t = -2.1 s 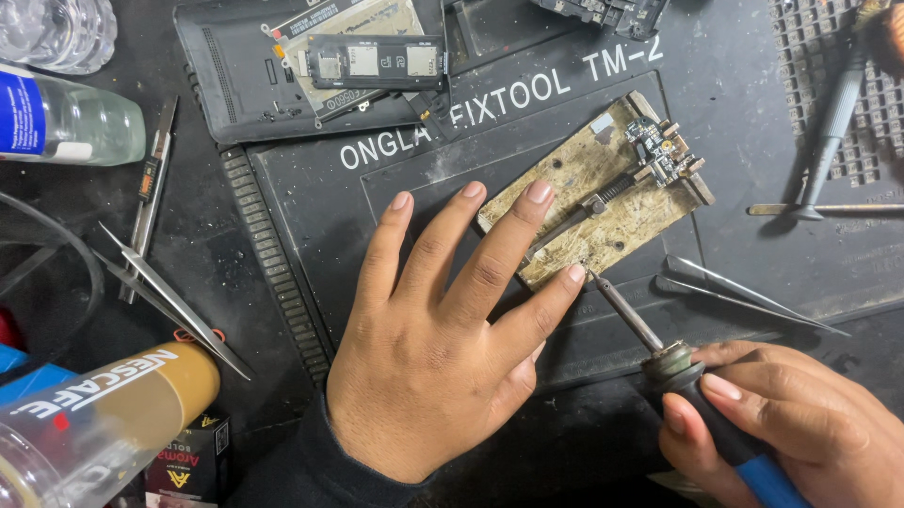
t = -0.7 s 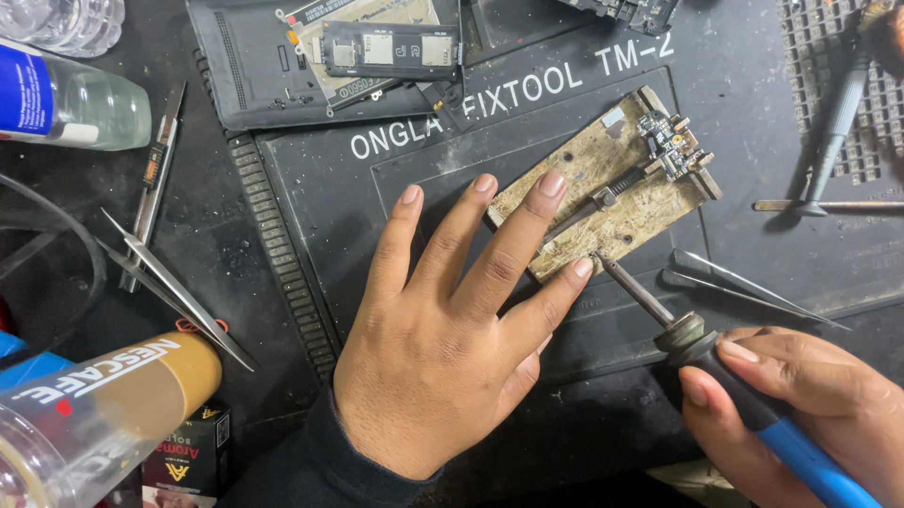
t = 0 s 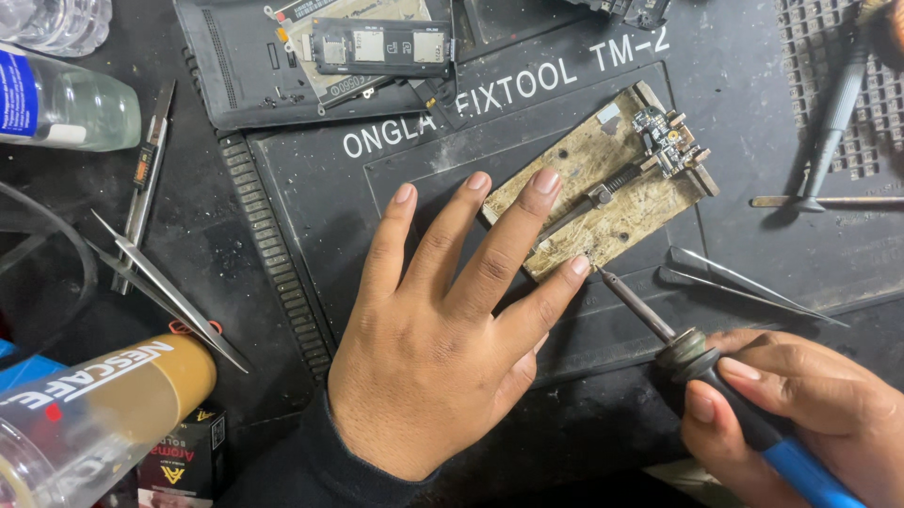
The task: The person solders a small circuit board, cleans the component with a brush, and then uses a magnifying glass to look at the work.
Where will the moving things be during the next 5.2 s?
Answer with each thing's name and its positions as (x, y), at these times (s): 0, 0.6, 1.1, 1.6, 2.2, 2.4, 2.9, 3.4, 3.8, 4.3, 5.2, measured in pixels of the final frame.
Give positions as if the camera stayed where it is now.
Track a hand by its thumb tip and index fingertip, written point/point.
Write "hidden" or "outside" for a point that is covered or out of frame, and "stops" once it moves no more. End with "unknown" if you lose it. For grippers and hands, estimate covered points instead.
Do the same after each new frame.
right hand: (700, 397)/(722, 357) (698, 399)/(723, 358) (703, 403)/(730, 360) (695, 402)/(717, 362) (715, 383)/(743, 339) (713, 382)/(732, 345) (703, 388)/(719, 352) (700, 387)/(721, 350) (699, 391)/(718, 350) stops

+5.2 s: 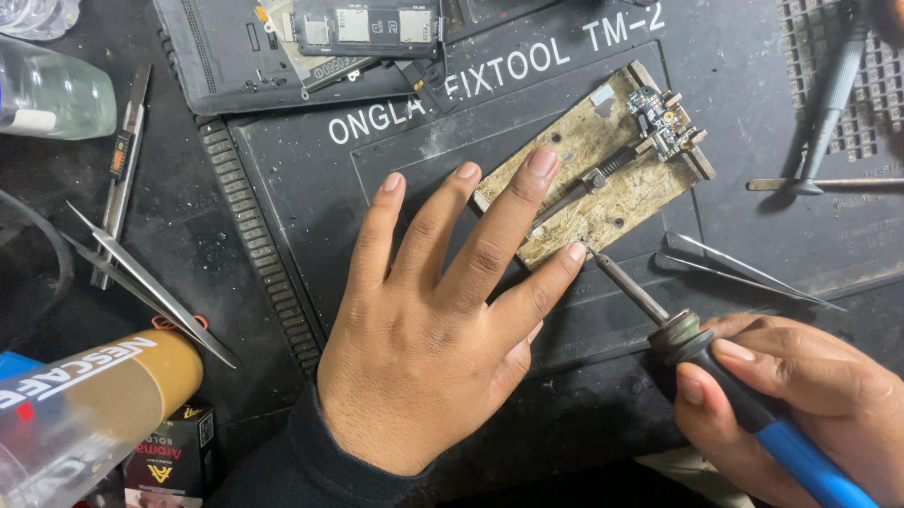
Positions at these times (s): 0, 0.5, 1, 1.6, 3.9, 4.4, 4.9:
blue-handled soldering iron: (719, 375) (731, 366) (778, 356) (807, 369) outside outside hidden
metal clamp holder with small circuit board: (593, 169) (593, 169) (593, 169) (620, 206) (586, 154) stops
left hand: (522, 308)/(577, 260) (519, 312)/(572, 262) (529, 326)/(576, 252) (519, 279)/(555, 288) unknown
right hand: (696, 386)/(709, 339) (709, 375)/(731, 330) (808, 339)/(705, 336) (810, 402)/(884, 400) unknown

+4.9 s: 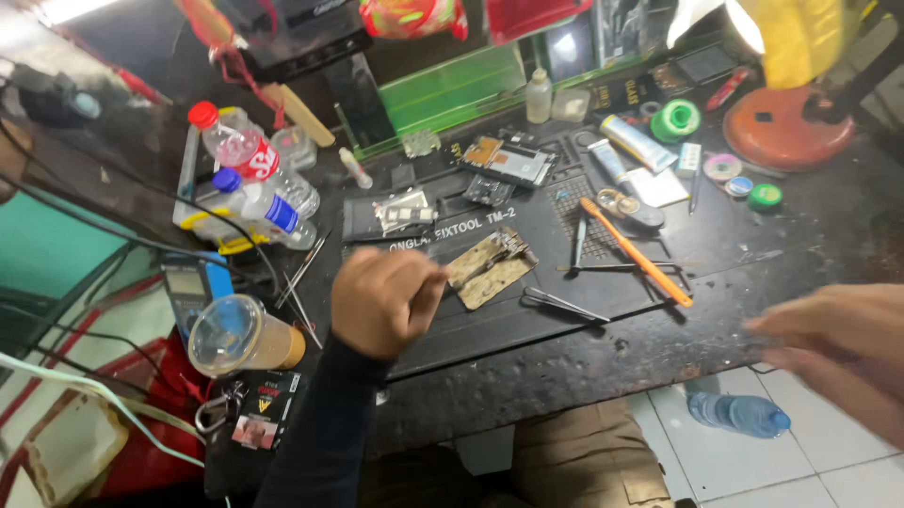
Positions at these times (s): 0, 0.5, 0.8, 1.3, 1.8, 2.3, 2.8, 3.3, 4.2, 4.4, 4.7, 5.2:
metal clamp holder with small circuit board: (489, 268) (493, 272) (488, 274) (474, 280) (472, 279) (480, 282) (485, 287) stops
orange toothbrush: (637, 254) (637, 254) (637, 254) (637, 254) (637, 254) (637, 252) (525, 288) (538, 326) (533, 320) (530, 324) (537, 327) (546, 341)
left hand: (445, 280)/(441, 288) (476, 295)/(452, 287) (459, 283)/(453, 284) (439, 258)/(446, 256) (453, 259)/(444, 266) (453, 278)/(470, 272) (458, 278)/(478, 276) (472, 277)/(476, 284) stops
right hand: (717, 368)/(698, 336) (540, 246)/(517, 236) (529, 251)/(519, 253) (522, 287)/(515, 297) (598, 179)/(594, 186) (614, 244)/(642, 248) (538, 307)/(518, 275) (543, 350)/(524, 320) (536, 348)/(513, 316) (534, 349)/(513, 317) (547, 350)/(525, 315) (549, 357)/(530, 325)

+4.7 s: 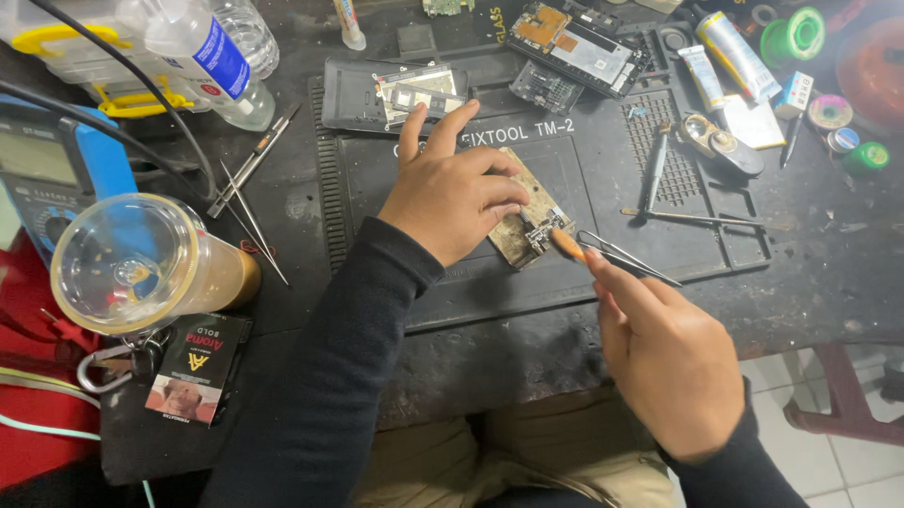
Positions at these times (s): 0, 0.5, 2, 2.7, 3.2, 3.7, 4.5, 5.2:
orange toothbrush: (603, 282) (610, 302) (609, 289) (602, 285) (628, 181) (598, 184) (711, 120) (706, 111)
small folding magnifying loupe: (722, 147) (722, 147) (722, 147) (722, 147) (722, 147) (722, 147) (707, 143) (698, 141)
left hand: (519, 211)/(522, 215) (519, 212)/(522, 215) (514, 208)/(524, 213) (514, 210)/(524, 213) (523, 218)/(523, 216) (525, 224)/(517, 215) (515, 211)/(527, 214) (500, 201)/(491, 203)
right hand: (613, 313)/(593, 266) (614, 321)/(595, 279) (615, 310)/(596, 276) (604, 302)/(586, 270) (588, 189)/(631, 209) (573, 175)/(610, 211) (701, 116)/(729, 156) (699, 171)/(719, 143)

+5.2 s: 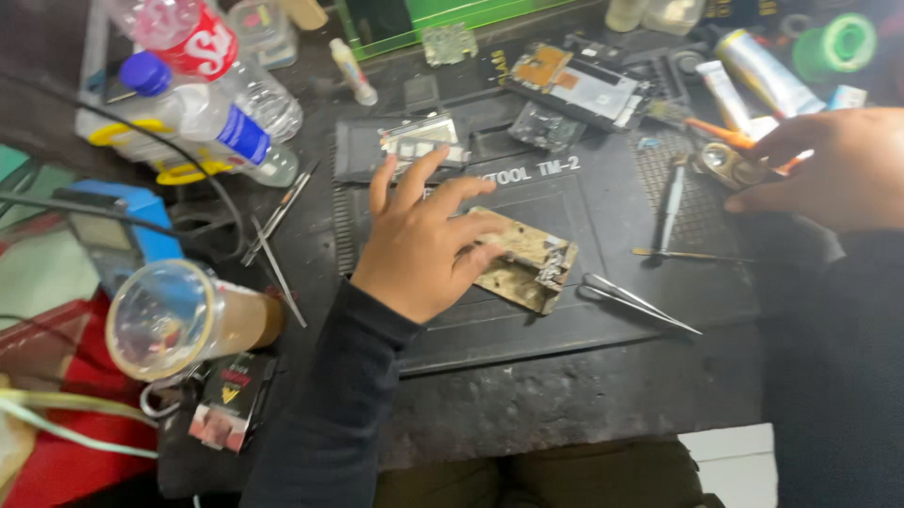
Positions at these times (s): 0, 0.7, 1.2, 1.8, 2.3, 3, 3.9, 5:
metal clamp holder with small circuit board: (517, 261) (501, 266) (498, 262) (502, 263) (501, 263) (500, 264) (484, 242) (483, 245)
small folding magnifying loupe: (737, 168) (550, 243) (571, 254) (557, 274) (554, 278) (555, 274) (538, 250) (538, 249)
left hand: (498, 251)/(492, 252) (471, 251)/(480, 258) (493, 273)/(492, 254) (495, 273)/(495, 257) (491, 269)/(496, 254) (492, 271)/(494, 256) (469, 248)/(474, 234) (473, 250)/(474, 238)
right hand: (734, 203)/(761, 169) (578, 263)/(561, 225) (590, 282)/(573, 252) (576, 301)/(560, 267) (573, 302)/(561, 269) (576, 296)/(561, 265) (565, 281)/(569, 244) (562, 274)/(572, 245)

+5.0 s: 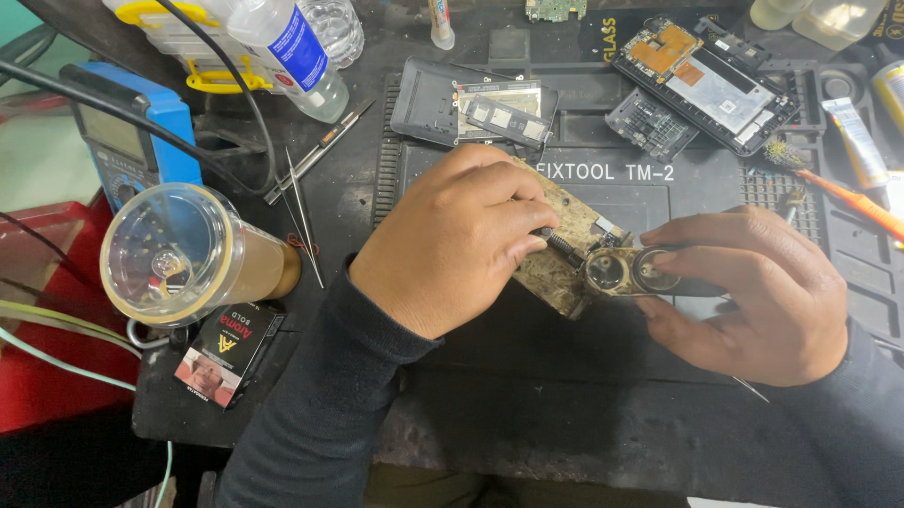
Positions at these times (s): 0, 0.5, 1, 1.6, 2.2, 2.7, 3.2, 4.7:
small folding magnifying loupe: (644, 271) (637, 279) (634, 288) (640, 294) (652, 278) (640, 283) (640, 288) (640, 280)
right hand: (641, 297)/(665, 267) (634, 308)/(657, 277) (629, 313)/(654, 289) (635, 322)/(661, 297) (647, 295)/(672, 276) (637, 303)/(655, 282) (638, 311)/(658, 288) (637, 302)/(655, 281)

